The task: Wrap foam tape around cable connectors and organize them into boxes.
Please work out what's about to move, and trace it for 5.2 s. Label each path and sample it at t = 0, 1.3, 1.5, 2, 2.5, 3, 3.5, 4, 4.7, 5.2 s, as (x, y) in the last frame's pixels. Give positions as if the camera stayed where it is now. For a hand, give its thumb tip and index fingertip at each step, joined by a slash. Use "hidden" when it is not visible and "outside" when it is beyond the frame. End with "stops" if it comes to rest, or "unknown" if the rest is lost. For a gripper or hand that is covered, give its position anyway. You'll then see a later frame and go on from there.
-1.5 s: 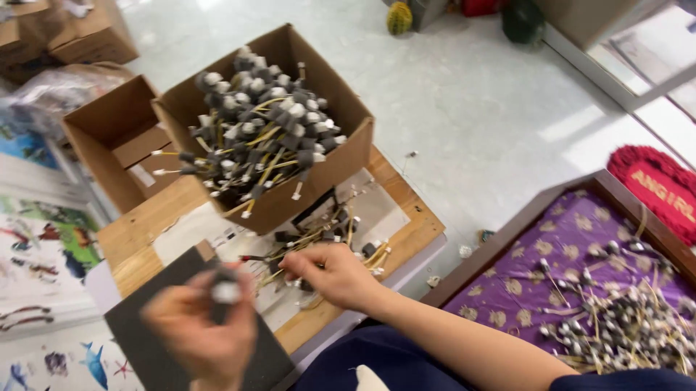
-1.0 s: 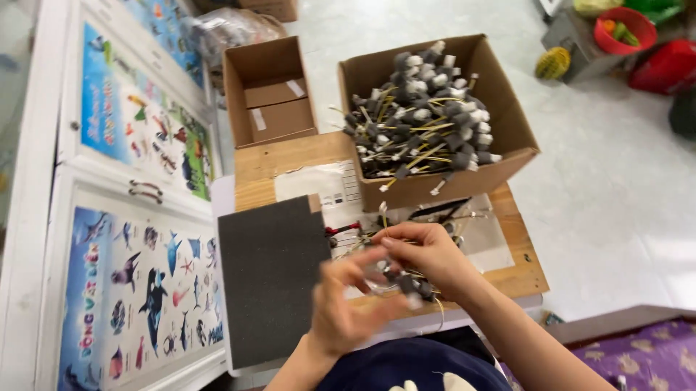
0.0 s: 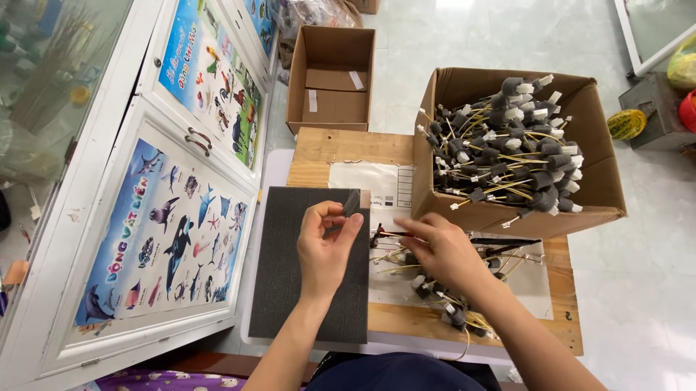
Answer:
yellow cable with white connectors: (396, 234) (403, 235) (391, 235) (395, 246) (400, 249) hidden hidden hidden hidden hidden
yellow cable with white connectors: hidden hidden hidden hidden hidden (405, 258) (389, 227) stops
small gray foam tape strip: (351, 203) (396, 233) (389, 224) (394, 240) (405, 246) hidden hidden hidden hidden hidden
small gray foam tape strip: hidden hidden hidden hidden hidden hidden hidden (358, 212) (356, 245) (384, 238)
left hand: (357, 217)/(344, 210) (383, 249)/(396, 269) (337, 218)/(397, 228) (376, 226)/(388, 212) (403, 252)/(389, 203) (388, 267)/(388, 261) (373, 220)/(377, 211) (356, 236)/(358, 208) (353, 251)/(340, 236) (380, 246)/(377, 246)
right hand: (405, 240)/(399, 220) (409, 230)/(409, 222) (412, 238)/(409, 228) (417, 253)/(415, 245) (421, 244)/(418, 250) (447, 207)/(431, 191) (397, 230)/(398, 224) (399, 239)/(395, 222) stops

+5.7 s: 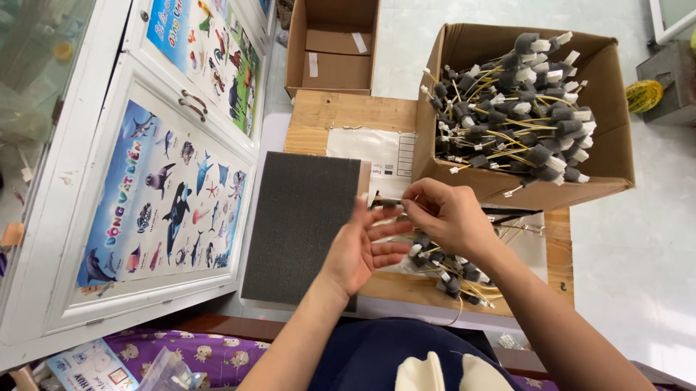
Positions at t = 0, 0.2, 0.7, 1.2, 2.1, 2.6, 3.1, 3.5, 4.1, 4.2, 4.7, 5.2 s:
yellow cable with white connectors: (398, 204) (397, 211) (395, 224) (402, 223) (506, 138) hidden hidden hidden hidden hidden hidden hidden
yellow cable with white connectors: hidden hidden hidden hidden (437, 243) (436, 239) (390, 203) (393, 201) (394, 199) (396, 199) stops
small gray foam tape strip: (390, 203) (387, 211) (387, 218) (402, 220) hidden hidden hidden hidden hidden hidden hidden hidden
small gray foam tape strip: hidden hidden hidden hidden hidden hidden hidden (358, 201) (382, 213) (385, 210) (389, 210) (393, 207)
left hand: (355, 200)/(399, 213) (337, 182)/(395, 203) (362, 187)/(382, 177) (403, 228)/(401, 185) (405, 246)/(412, 244) (400, 241)/(409, 228) (375, 225)/(373, 221) (353, 220)/(357, 207) (379, 223)/(374, 223) (381, 216)/(377, 220) (385, 218)/(379, 220) (387, 212)/(388, 223)
right hand: (409, 206)/(410, 201) (409, 215)/(410, 211) (411, 228)/(408, 223) (417, 218)/(413, 225) (509, 135)/(510, 128) (433, 250)/(421, 255) (399, 204)/(394, 198) (399, 209)/(394, 179) (405, 204)/(402, 197) (405, 204)/(401, 195) (406, 205)/(403, 196) (408, 208)/(409, 196)

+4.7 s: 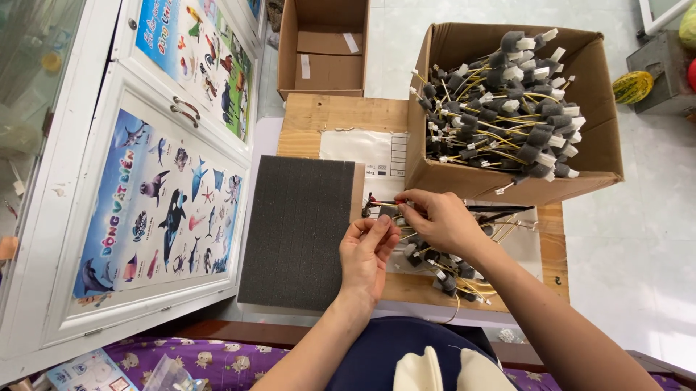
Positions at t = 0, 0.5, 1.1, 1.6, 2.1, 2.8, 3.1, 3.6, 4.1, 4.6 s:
yellow cable with white connectors: (394, 203) (397, 204) (390, 217) (393, 224) (507, 133) hidden hidden hidden hidden hidden
yellow cable with white connectors: hidden hidden hidden hidden (388, 245) (384, 205) (389, 201) stops
small gray foam tape strip: hidden hidden hidden hidden hidden hidden (354, 229) (349, 239) (384, 211) (386, 205)
left hand: (382, 221)/(377, 223) (384, 215)/(385, 226) (391, 216)/(386, 185) (396, 232)/(385, 173) (383, 252)/(376, 241) (385, 244)/(391, 240) (351, 242)/(355, 222) (366, 246)/(344, 228) (380, 223)/(378, 222) (362, 205)/(386, 222)
right hand: (403, 208)/(401, 199) (405, 211)/(406, 199) (408, 215)/(406, 218) (410, 216)/(411, 226) (497, 139)/(502, 129) (393, 208)/(392, 203) (398, 207)/(391, 187) (399, 207)/(398, 197) (398, 208)/(397, 198) (398, 202)/(401, 196)

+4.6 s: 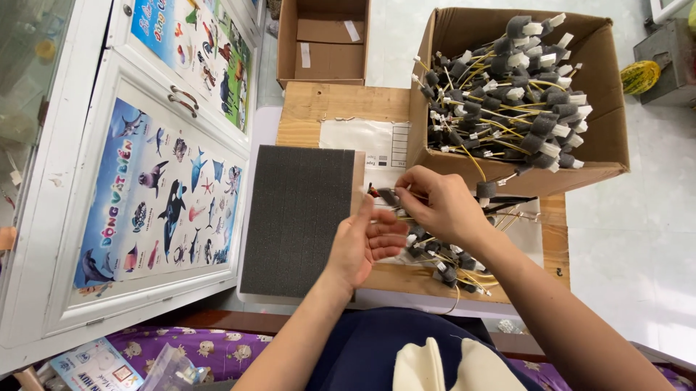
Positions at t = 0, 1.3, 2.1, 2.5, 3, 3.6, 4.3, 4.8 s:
yellow cable with white connectors: (394, 195) (483, 123) hidden hidden hidden hidden hidden hidden
yellow cable with white connectors: hidden (393, 211) (385, 191) (392, 196) (395, 200) (407, 194) (405, 200) (404, 205)
small gray foam tape strip: hidden hidden hidden (361, 235) (335, 258) (394, 212) (397, 209) (400, 202)
left hand: (364, 197)/(389, 214) (380, 219)/(379, 216) (369, 185)/(372, 180) (360, 257)/(364, 227) (347, 262)/(335, 248) (390, 221)/(387, 216) (397, 205)/(395, 209) (355, 178)/(406, 195)
right hand: (400, 193)/(403, 187) (482, 129)/(482, 123) (394, 197)/(392, 187) (401, 203)/(395, 194) (401, 209)/(394, 197) (416, 202)/(411, 190) (417, 206)/(411, 192) (419, 213)/(416, 205)

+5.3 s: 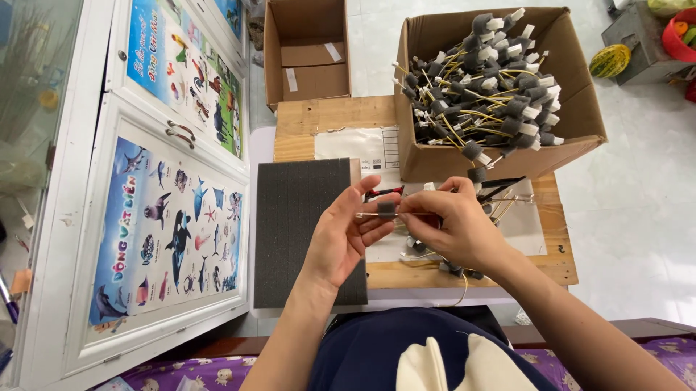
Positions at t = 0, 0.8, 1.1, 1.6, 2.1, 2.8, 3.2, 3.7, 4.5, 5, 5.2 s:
yellow cable with white connectors: (389, 214) (428, 171) (453, 167) (462, 171) (485, 108) hidden hidden hidden hidden hidden hidden
yellow cable with white connectors: hidden (358, 239) (368, 248) (363, 261) (323, 288) (291, 268) stops
yellow cable with white connectors: hidden hidden hidden hidden hidden (376, 200) (355, 197) (372, 202) stops
small gray foam tape strip: (386, 210) (424, 158) (455, 150) (464, 149) hidden hidden hidden hidden hidden hidden hidden
small gray foam tape strip: hidden hidden hidden hidden hidden (336, 276) (335, 283) (331, 292) (357, 217) (365, 213) (372, 210)
left hand: (355, 195)/(375, 182) (401, 225)/(390, 197) (406, 227)/(406, 224) (394, 236)/(392, 231) (395, 276)/(399, 267) (335, 274)/(336, 262) (342, 296)/(332, 289) (348, 305)/(326, 275) (350, 224)/(349, 227) (358, 210)/(359, 218) (366, 205)/(375, 220)
right hand: (407, 222)/(406, 214) (437, 170)/(432, 174) (459, 164)/(452, 170) (463, 160)/(467, 170) (497, 129)/(475, 106) (383, 204)/(382, 198) (353, 200)/(353, 195) (373, 209)/(369, 193) (375, 208)/(373, 199) (374, 212)/(371, 201) (381, 212)/(373, 198)

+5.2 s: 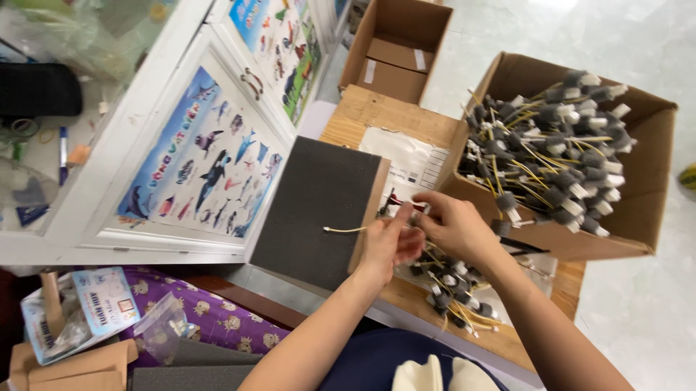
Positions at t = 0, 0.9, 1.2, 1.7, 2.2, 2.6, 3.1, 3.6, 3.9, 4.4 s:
yellow cable with white connectors: (357, 229) (357, 229) (357, 229) (357, 229) (357, 229) (353, 226) (414, 185) (424, 188) (426, 190) (429, 191)
yellow cable with white connectors: (411, 204) (420, 237) (422, 239) (465, 246) hidden hidden hidden hidden hidden hidden
small gray foam tape strip: (409, 213) (411, 235) (410, 236) hidden hidden hidden hidden hidden hidden hidden
small gray foam tape strip: hidden hidden hidden hidden (354, 274) (346, 270) (355, 249) (393, 215) (402, 205) (405, 207)
left hand: (406, 207)/(405, 224) (417, 243)/(423, 216) (389, 201)/(414, 202) (425, 259)/(423, 224) (349, 288)/(359, 266) (352, 312)/(339, 306) (355, 260)/(357, 245) (386, 222)/(386, 213) (395, 214)/(393, 207) (400, 204)/(395, 210)
right hand: (419, 217)/(414, 202) (435, 243)/(433, 239) (431, 251)/(429, 242) (483, 246)/(481, 242) (524, 214)/(516, 202) (362, 236)/(359, 224) (415, 196)/(417, 190) (421, 205)/(421, 190) stops

